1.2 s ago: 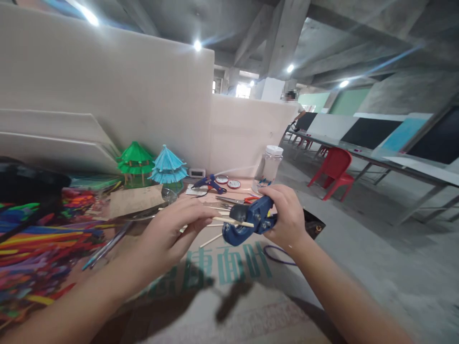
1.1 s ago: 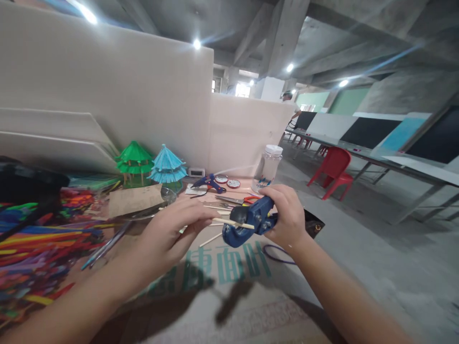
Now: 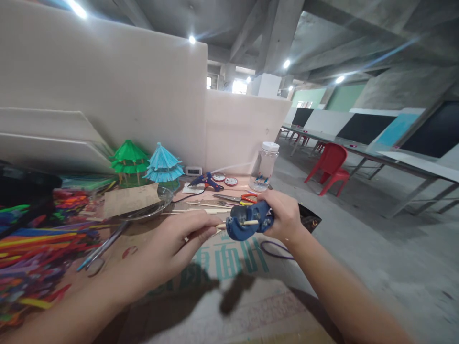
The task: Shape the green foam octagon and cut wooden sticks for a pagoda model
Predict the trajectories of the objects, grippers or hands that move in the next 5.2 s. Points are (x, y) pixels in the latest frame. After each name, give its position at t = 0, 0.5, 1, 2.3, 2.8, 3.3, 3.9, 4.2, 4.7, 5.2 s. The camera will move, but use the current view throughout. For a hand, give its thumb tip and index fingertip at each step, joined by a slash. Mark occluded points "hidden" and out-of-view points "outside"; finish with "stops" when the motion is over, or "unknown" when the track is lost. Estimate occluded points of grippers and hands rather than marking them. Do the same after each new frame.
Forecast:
blue pipe cutter: (251, 220) (249, 214) (265, 203) (263, 195) (264, 195) (265, 193) (257, 193) (260, 192) (263, 189) (259, 189)
thin wooden stick: (232, 225) (218, 217) (203, 203) hidden hidden hidden hidden hidden hidden hidden
left hand: (213, 229)/(222, 234) (215, 220)/(219, 227) (196, 206)/(197, 209) (110, 234)/(118, 232) (125, 223)/(122, 227) unknown
right hand: (257, 212)/(255, 205) (253, 210)/(254, 210) (267, 198)/(267, 188) (264, 198)/(260, 182) (265, 197)/(261, 183) (267, 196)/(264, 180) (264, 200)/(261, 181) (269, 198)/(265, 179) (270, 195)/(267, 177) (270, 194)/(267, 177)

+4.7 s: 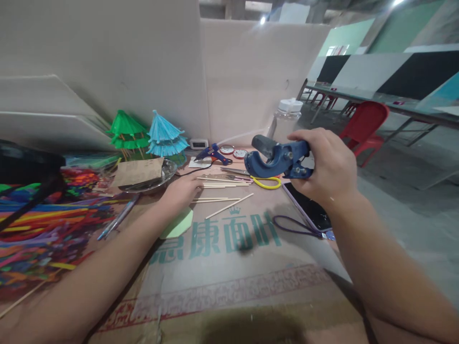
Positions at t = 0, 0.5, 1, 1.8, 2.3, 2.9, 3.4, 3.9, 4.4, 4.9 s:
blue pipe cutter: (280, 159) (274, 159) (270, 166) (258, 186) (259, 190) (258, 187) (267, 192) (275, 171) (268, 174) (267, 177)
thin wooden stick: hidden hidden (211, 163) (231, 190) (236, 196) (231, 193) (217, 181) hidden hidden hidden
left hand: (200, 187)/(202, 191) (201, 185)/(200, 188) (201, 172)/(209, 174) (212, 191)/(221, 195) (217, 197)/(222, 208) (223, 197)/(222, 211) (208, 183)/(212, 188) (249, 231)/(247, 228) (275, 265)/(284, 256) unknown
right hand: (289, 166)/(287, 142) (289, 165)/(286, 143) (279, 172)/(276, 147) (268, 182)/(262, 158) (271, 183)/(265, 171) (269, 186)/(264, 180) (272, 180)/(271, 169) (282, 172)/(281, 156) (282, 174)/(278, 159) (278, 175)/(275, 158)

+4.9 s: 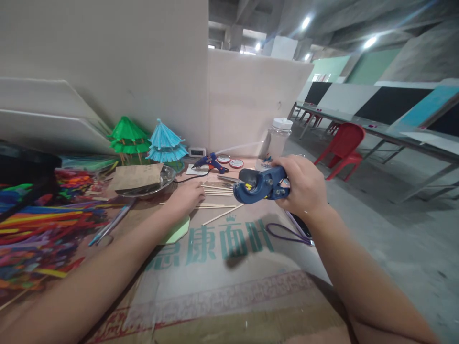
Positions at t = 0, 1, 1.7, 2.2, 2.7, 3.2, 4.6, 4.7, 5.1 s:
blue pipe cutter: (263, 185) (260, 185) (262, 202) (263, 200) (264, 202) (280, 182) (254, 178) (254, 177) (287, 168)
thin wooden stick: hidden (223, 175) (241, 206) (242, 205) (231, 205) hidden hidden hidden hidden
right hand: (272, 184)/(270, 169) (269, 186)/(265, 160) (269, 189)/(268, 175) (268, 191)/(268, 179) (268, 190)/(269, 190) (278, 181)/(280, 165) (257, 188)/(261, 167) (262, 186)/(262, 166) (290, 180)/(292, 157)

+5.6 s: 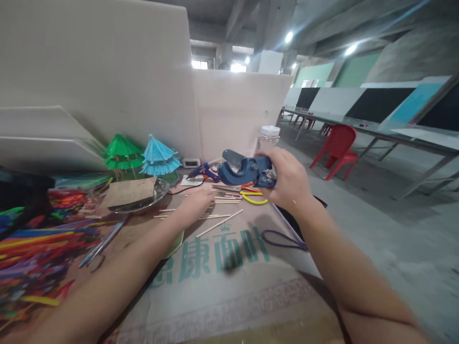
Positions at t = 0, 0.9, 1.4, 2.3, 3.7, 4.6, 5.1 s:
blue pipe cutter: (248, 170) (240, 187) (237, 197) (243, 207) (238, 200) (244, 182) (234, 192)
thin wooden stick: hidden (196, 180) (212, 200) (219, 213) (206, 210) hidden hidden
left hand: (218, 205)/(217, 202) (179, 190)/(190, 190) (185, 200)/(192, 208) (193, 212)/(202, 213) (206, 217)/(210, 210) (194, 205)/(203, 203) (99, 240)/(101, 247)
right hand: (258, 177)/(255, 159) (253, 187)/(244, 167) (248, 191)/(239, 170) (249, 192)/(247, 186) (250, 188)/(250, 189) (256, 178)/(260, 172) (244, 189)/(243, 180)

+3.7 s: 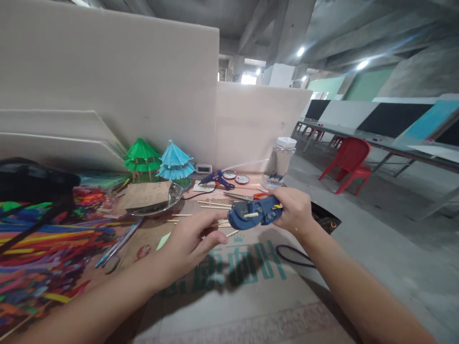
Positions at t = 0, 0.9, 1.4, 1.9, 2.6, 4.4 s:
blue pipe cutter: (256, 212) (262, 194) (254, 204) (253, 206) (262, 179) (267, 189)
left hand: (229, 229)/(230, 220) (207, 213)/(216, 211) (118, 242)/(119, 249) unknown
right hand: (270, 201)/(269, 202) (276, 191)/(280, 185) (264, 202)/(264, 192) (268, 203)/(267, 193) (279, 184)/(281, 174) (280, 186)/(279, 173)

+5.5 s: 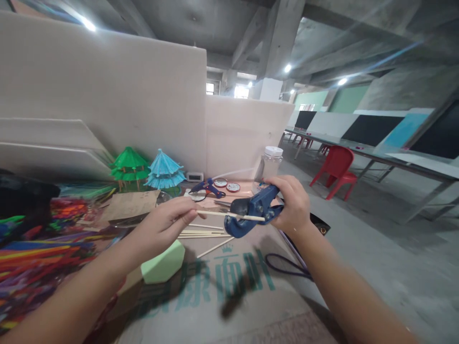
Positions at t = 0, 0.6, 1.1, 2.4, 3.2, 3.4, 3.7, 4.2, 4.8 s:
blue pipe cutter: (253, 210) (257, 210) (256, 218) (246, 224) (249, 214) (246, 214) (259, 204) (265, 189) (261, 194)
thin wooden stick: (229, 215) (230, 216) (231, 222) (229, 230) (225, 220) (214, 215) (213, 202) hidden hidden
left hand: (196, 212)/(203, 219) (197, 213)/(203, 222) (201, 218)/(204, 227) (204, 222)/(209, 229) (208, 225)/(215, 229) (208, 218)/(213, 221) (201, 208)/(203, 213) (205, 221)/(212, 217) unknown
right hand: (263, 200)/(263, 183) (264, 200)/(267, 181) (268, 200)/(265, 193) (257, 205)/(255, 187) (262, 204)/(261, 204) (260, 203)/(261, 203) (269, 196)/(268, 187) (278, 192)/(275, 179) (275, 194)/(273, 180)

